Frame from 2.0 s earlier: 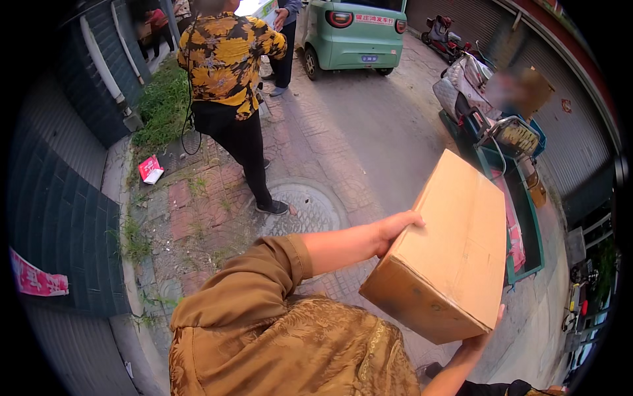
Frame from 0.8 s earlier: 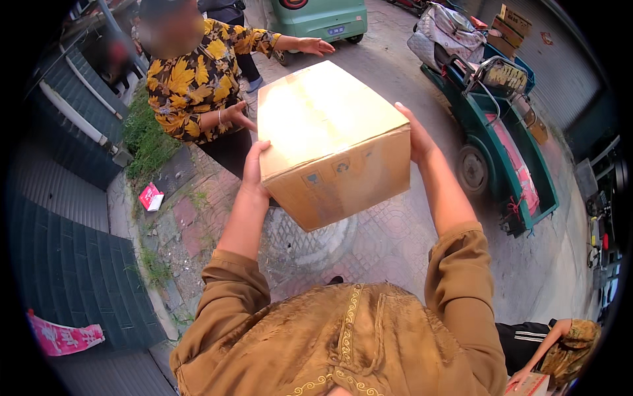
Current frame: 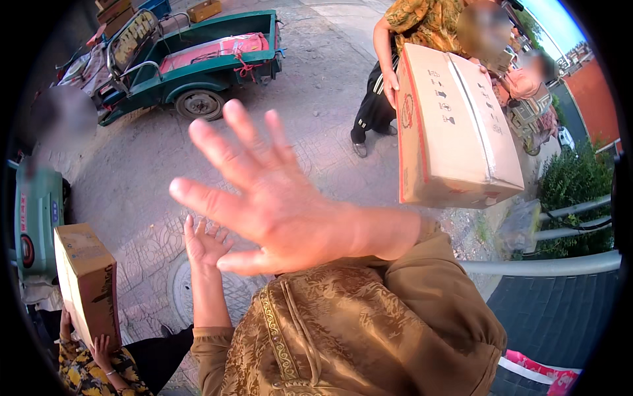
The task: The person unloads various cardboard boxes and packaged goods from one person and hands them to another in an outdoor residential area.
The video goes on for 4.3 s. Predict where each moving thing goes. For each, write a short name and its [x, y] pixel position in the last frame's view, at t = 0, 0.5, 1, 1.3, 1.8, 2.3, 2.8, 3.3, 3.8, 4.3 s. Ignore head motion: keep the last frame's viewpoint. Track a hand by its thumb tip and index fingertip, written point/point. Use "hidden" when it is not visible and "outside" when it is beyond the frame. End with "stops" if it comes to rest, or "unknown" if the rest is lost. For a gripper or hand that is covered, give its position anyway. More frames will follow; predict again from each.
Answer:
large cardboard box with black handling symbols and red print: [455, 129] [470, 129] [449, 126] [174, 217] [114, 348] [99, 350] [101, 344] [121, 310] [81, 287] hidden
small cardboard box with black text and scribbles: hidden hidden hidden hidden hidden hidden [398, 144] [398, 144] [398, 144] [506, 112]
left hand: [182, 215]/[210, 203] [437, 134]/[427, 133] [337, 162]/[349, 151] [183, 228]/[197, 202] [131, 344]/[131, 322] [122, 357]/[119, 339] [123, 359]/[121, 343] [122, 370]/[118, 353] [233, 153]/[249, 158] [441, 103]/[435, 106]
right hand: [229, 259]/[181, 192] [519, 176]/[501, 169] [506, 196]/[484, 163] [374, 118]/[345, 119] [104, 207]/[113, 221] [73, 239]/[82, 250] [70, 249]/[84, 254] [57, 260]/[65, 259] [397, 107]/[433, 55] [504, 144]/[488, 129]

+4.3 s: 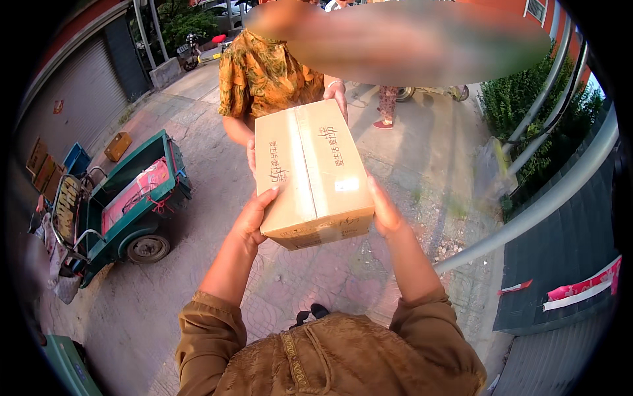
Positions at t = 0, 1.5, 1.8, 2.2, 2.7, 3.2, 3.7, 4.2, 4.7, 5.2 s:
flat cardboard box with clear tape and red-brown side print: hidden hidden hidden outside outside outside [319, 193] [133, 352] hidden hidden
left hand: [276, 187]/[283, 185] outside outside unknown
right hand: [373, 178]/[357, 164] outside unknown

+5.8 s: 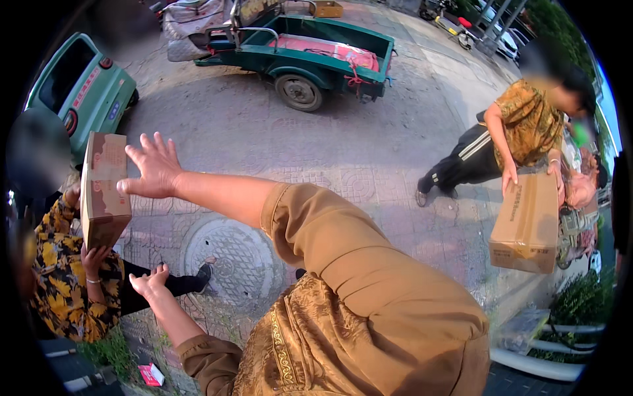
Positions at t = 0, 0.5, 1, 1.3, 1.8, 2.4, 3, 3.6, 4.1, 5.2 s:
narrow air freshener carton with yellow tape: [526, 223] [526, 223] [547, 245] [539, 247] [376, 191] [175, 229] [148, 255] [123, 223] [536, 176] [536, 176]
small cardboard box with white label: hidden hidden hidden hidden hidden hidden [551, 199] [551, 199] [565, 199] [410, 161]
left hand: [128, 274]/[147, 276] [523, 174]/[499, 170] [560, 248]/[556, 220] [544, 244]/[546, 219] [380, 182]/[352, 150] [177, 218]/[172, 189] [124, 239]/[131, 234] [133, 231]/[143, 231] [514, 163]/[492, 153] [383, 177]/[362, 140]
right hand: [123, 191]/[133, 146] [597, 272]/[599, 249] [573, 245]/[567, 231] [562, 261]/[562, 240] [415, 202]/[404, 162] [188, 193]/[178, 163] [122, 233]/[130, 226] [156, 236]/[156, 218] [579, 213]/[589, 212] [467, 131]/[458, 116]

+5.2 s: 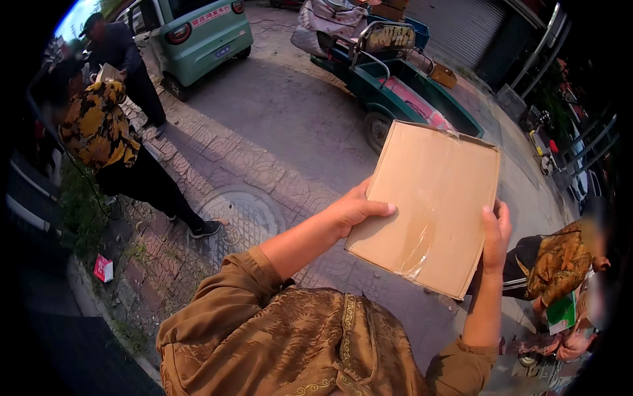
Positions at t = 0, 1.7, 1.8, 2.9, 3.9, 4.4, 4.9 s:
small cardboard box with white label: [427, 208] [241, 110] [241, 110] hidden hidden hidden hidden
green tea drink carton: [561, 313] [561, 313] [561, 313] [512, 282] [202, 129] [199, 134] [210, 120]
left hand: [399, 207]/[399, 176] [262, 154]/[271, 172] [293, 155]/[300, 172] [505, 269]/[508, 242] [178, 146]/[187, 143] [170, 150]/[178, 145] [157, 160]/[172, 158]
right hand: [487, 207]/[487, 194] [252, 158]/[257, 115] [278, 169]/[286, 124] [542, 328]/[558, 297] [219, 91]/[218, 91] [205, 94]/[207, 97] [202, 84]/[214, 87]

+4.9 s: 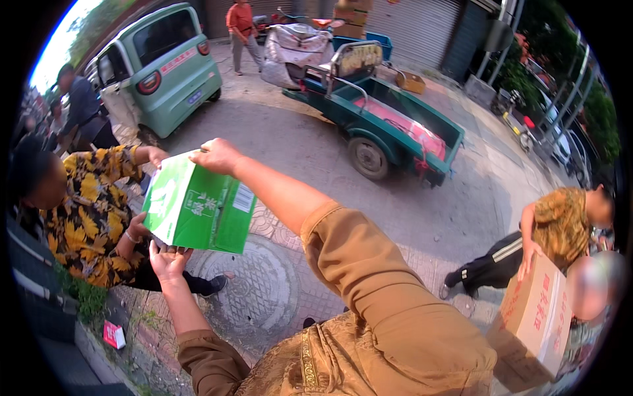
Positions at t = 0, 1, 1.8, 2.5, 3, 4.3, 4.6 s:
green tea drink carton: [198, 203] [66, 158] [66, 158] [66, 158] [66, 158] hidden hidden
cardboard box with large red Chinese characters: [531, 322] [533, 317] [431, 254] [188, 218] [157, 230] [214, 204] [445, 256]
left hand: [149, 249]/[164, 243] [524, 311]/[514, 304] [393, 252]/[387, 241] [170, 251]/[171, 245] [154, 256]/[157, 250] [141, 262]/[152, 268] [378, 228]/[369, 233]
right hand: [180, 166]/[192, 164] [536, 350]/[536, 344] [473, 280]/[480, 269] [226, 181]/[221, 168] [193, 179]/[183, 171] [171, 209]/[174, 167] [508, 271]/[538, 238]

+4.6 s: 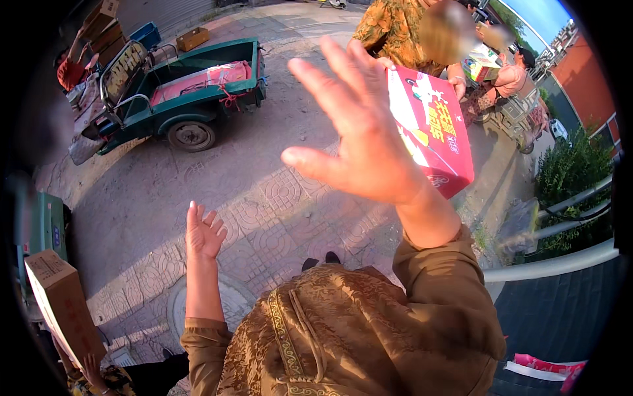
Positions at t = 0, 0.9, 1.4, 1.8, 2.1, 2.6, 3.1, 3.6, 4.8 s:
red and white iced tea carton: [431, 129] [352, 159] [127, 296] [105, 350] [103, 354] [103, 343] [67, 322] [67, 322] hidden
pale yellow dotted food carton: hidden hidden hidden hidden hidden [360, 180] [360, 180] [397, 177] [103, 325]
left hand: [190, 209]/[204, 210] [326, 172]/[313, 150] [130, 300]/[129, 287] [119, 351]/[119, 340] [112, 361]/[112, 351] [107, 368]/[107, 357] [149, 260]/[168, 257] [348, 164]/[353, 163] [128, 320]/[122, 301]
right hand: [300, 156]/[308, 75] [400, 195]/[394, 159] [142, 258]/[131, 243] [93, 312]/[89, 307] [83, 321]/[85, 322] [71, 319]/[77, 320] [151, 328]/[110, 291] [474, 211]/[464, 198] [127, 211]/[126, 197]

